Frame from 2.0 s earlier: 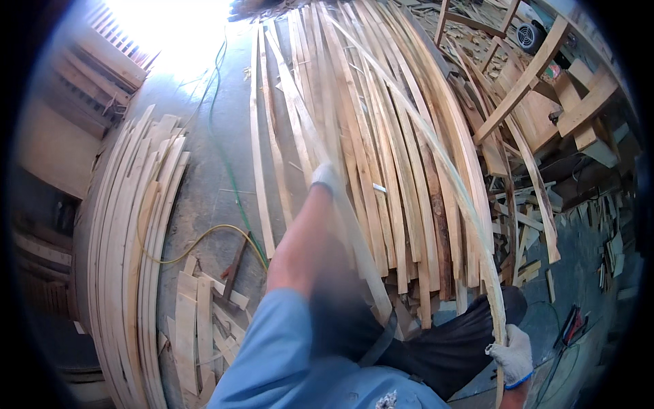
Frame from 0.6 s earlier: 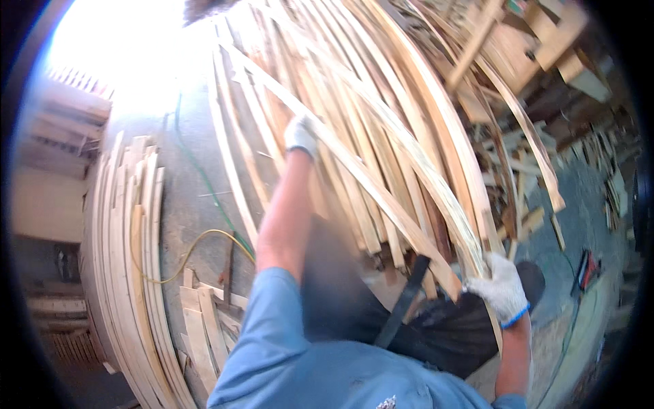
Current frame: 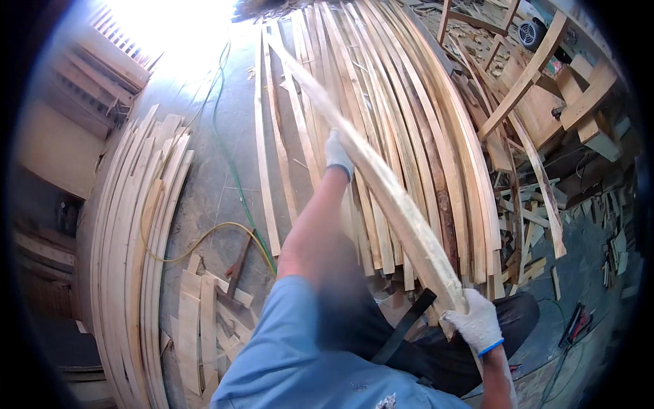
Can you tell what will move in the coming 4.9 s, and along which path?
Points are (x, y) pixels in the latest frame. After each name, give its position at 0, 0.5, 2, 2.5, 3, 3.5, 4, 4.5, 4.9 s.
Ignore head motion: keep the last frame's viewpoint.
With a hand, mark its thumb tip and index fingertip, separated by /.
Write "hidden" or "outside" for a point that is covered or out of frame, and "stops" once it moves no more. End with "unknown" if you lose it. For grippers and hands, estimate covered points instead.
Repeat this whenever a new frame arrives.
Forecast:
bundle of long wooden strips: (383, 179) (369, 196) (408, 193) (407, 201) (410, 204) (415, 200) (413, 199) (415, 205) (414, 197)
left hand: (335, 130)/(347, 132) (338, 127)/(344, 132) (402, 204)/(398, 206) (414, 200)/(408, 200) (415, 205)/(409, 204) (420, 206)/(410, 207) (424, 201)/(422, 204) (427, 201)/(424, 195) (409, 201)/(399, 190)
right hand: (444, 314)/(454, 295) (420, 327)/(432, 307) (420, 302)/(427, 293) (418, 305)/(429, 292) (422, 302)/(429, 292) (426, 300)/(437, 290) (422, 302)/(431, 293) stops

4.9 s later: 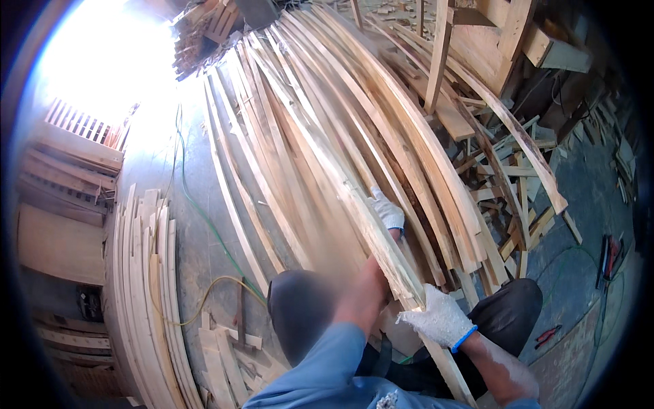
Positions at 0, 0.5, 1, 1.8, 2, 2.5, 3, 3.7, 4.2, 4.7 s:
bundle of long wooden strips: (360, 210) (355, 209) (380, 198) (399, 193) (410, 191) (426, 198) (402, 197) (405, 214) (414, 201) (387, 219)
long pale wooden strip: (353, 153) (359, 161) (357, 163) (382, 197) (393, 208) (375, 175) (355, 166) (377, 187) (409, 181) (419, 195)
left hand: (381, 203)/(367, 196) (376, 202)/(381, 201) (362, 176)/(375, 173) (352, 157)/(376, 145) (365, 163)/(391, 149) (409, 201)/(437, 195) (376, 171)/(400, 167) (410, 216)/(427, 214) (397, 200)/(420, 195) (370, 200)/(386, 191)
right hand: (396, 316)/(410, 300) (401, 315)/(412, 299) (429, 300)/(430, 289) (458, 279)/(458, 264) (472, 281)/(470, 268) (505, 352)/(505, 328) (534, 365)/(532, 350) (398, 189)/(413, 197) (416, 182)/(430, 187) (401, 153)/(406, 171)

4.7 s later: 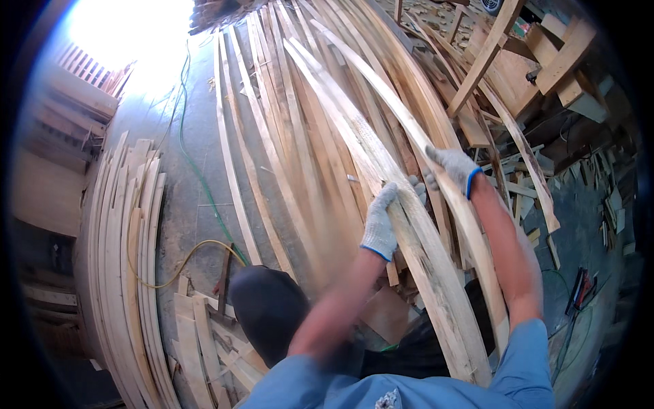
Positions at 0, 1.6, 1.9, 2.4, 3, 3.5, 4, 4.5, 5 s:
bundle of long wooden strips: (404, 204) (410, 207) (414, 200) (435, 210) (423, 231) (442, 200) (532, 231) (484, 198) (472, 178)
left hand: (393, 184)/(406, 178) (386, 182)/(419, 181) (389, 178)/(420, 179) (389, 135)/(403, 133) (384, 137)/(395, 134) (409, 146)/(419, 145) (416, 169)/(429, 175) (428, 196)/(436, 198) (417, 186)/(421, 188)
right hand: (424, 146)/(425, 164) (444, 251)/(451, 244) (437, 274)/(459, 233) (504, 232)/(492, 222) (487, 291)/(497, 272) (470, 288)/(488, 262) (522, 237)/(535, 222) (506, 251)/(520, 225) (510, 257)/(525, 227)

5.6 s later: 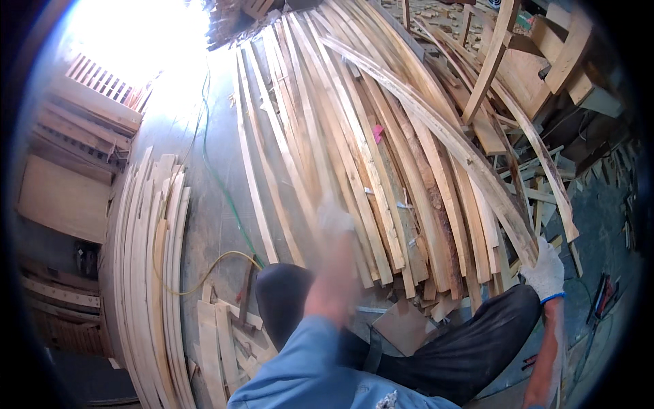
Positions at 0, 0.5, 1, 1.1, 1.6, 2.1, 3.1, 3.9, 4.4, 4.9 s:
bundle of long wooden strips: (488, 186) (491, 191) (493, 202) (495, 207) (484, 216) (478, 224) (497, 244) (475, 325) (447, 297) (400, 265)
thin wooden strip with bark edge: (347, 169) (390, 159) (440, 195) (449, 204) (453, 225) (456, 232) (485, 247) hidden hidden hidden
left hand: (336, 208)/(331, 202) (407, 179)/(407, 176) (490, 277)/(493, 278) (490, 269)/(498, 279) (502, 325)/(508, 321) (510, 322)/(508, 308) (530, 376)/(520, 368) unknown
right hand: (526, 268)/(542, 238) (521, 272)/(538, 240) (518, 271)/(535, 239) (518, 271)/(536, 240) (497, 277)/(516, 247) (484, 288)/(514, 247) (522, 289)/(537, 269) (501, 377)/(482, 372) outside/(473, 406) unknown

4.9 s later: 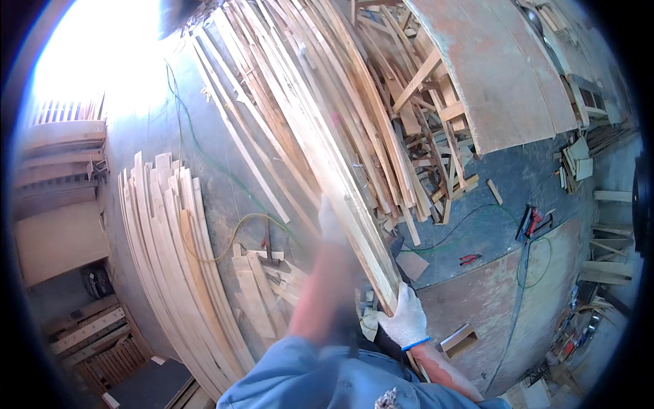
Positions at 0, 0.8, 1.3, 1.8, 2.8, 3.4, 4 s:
bundle of long wooden strips: (356, 220) (324, 229) (353, 248) (353, 243) (297, 43) (478, 78) (494, 107)
left hand: (330, 188)/(354, 186) (283, 216)/(303, 199) (306, 218)/(325, 202) (276, 206)/(295, 192) (362, 125)/(327, 81) (478, 147)/(462, 86) (465, 124)/(467, 82)
right hand: (378, 315)/(403, 283) (446, 335)/(460, 318) (438, 352)/(457, 329) (418, 357)/(454, 331) (360, 235)/(368, 229) (443, 184)/(425, 165) (503, 142)/(493, 141)

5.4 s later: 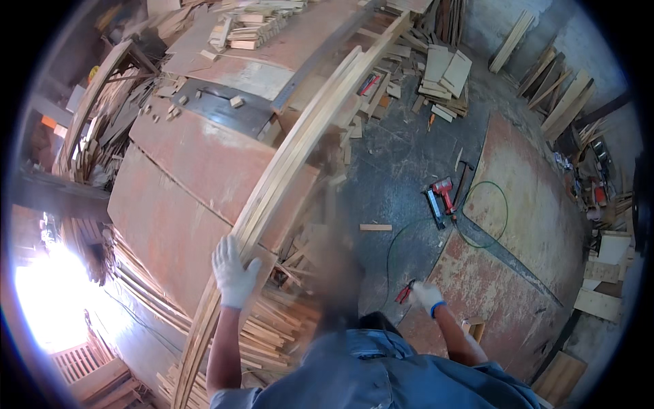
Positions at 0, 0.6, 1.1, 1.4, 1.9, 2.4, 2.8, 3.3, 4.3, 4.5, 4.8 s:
bundle of long wooden strips: (261, 210) (302, 157) (336, 127) (350, 96) (354, 90) (348, 95) (347, 98) (346, 100) (348, 97) (347, 99) (340, 137)
left hand: (255, 262)/(229, 235) (292, 198)/(274, 167) (314, 178)/(290, 153) (334, 152)/(311, 128) (329, 157)/(310, 126) (320, 171)/(299, 143) (322, 167)/(301, 139) (323, 169)/(302, 140) (324, 167)/(301, 135) (322, 169)/(299, 138) (320, 175)/(294, 147)
right hand: (410, 289)/(415, 289) (422, 190)/(423, 193) (426, 32)/(429, 38) (411, 30)/(408, 37) (396, 35)/(388, 41) (393, 37)/(384, 45) (395, 41)/(393, 50) (400, 39)/(401, 49) (377, 37)/(385, 45) (378, 39)/(395, 47) (371, 60)/(362, 50)

